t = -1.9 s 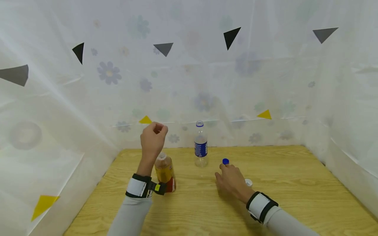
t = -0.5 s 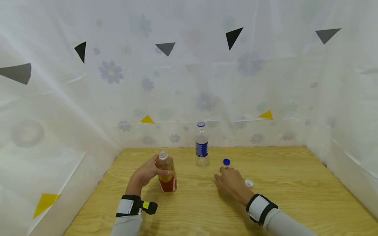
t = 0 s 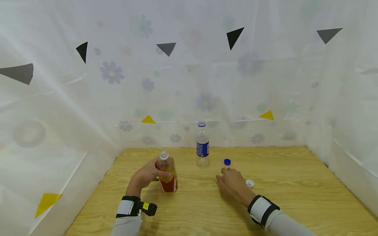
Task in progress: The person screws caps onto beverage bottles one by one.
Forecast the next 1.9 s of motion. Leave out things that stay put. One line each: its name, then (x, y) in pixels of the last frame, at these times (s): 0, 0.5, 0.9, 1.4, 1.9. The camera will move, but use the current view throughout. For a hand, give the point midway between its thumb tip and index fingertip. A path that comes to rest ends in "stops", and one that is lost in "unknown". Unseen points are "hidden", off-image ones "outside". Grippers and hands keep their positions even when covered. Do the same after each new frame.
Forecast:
iced tea bottle with yellow and red label: (167, 174) (168, 173) (169, 173) (176, 173) (193, 174)
left hand: (171, 166) (173, 165) (174, 167) (182, 166) (199, 169)

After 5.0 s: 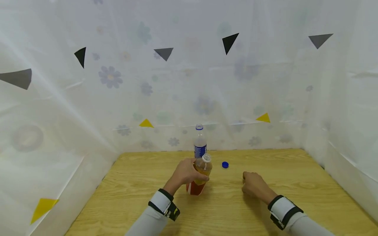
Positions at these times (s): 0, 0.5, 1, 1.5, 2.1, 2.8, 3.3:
white bottle cap: hidden hidden hidden (237, 173) (235, 175) (231, 177) (219, 158)
right hand: (247, 185) (246, 183) (246, 184) (237, 174) (236, 178) (230, 178) (217, 159)

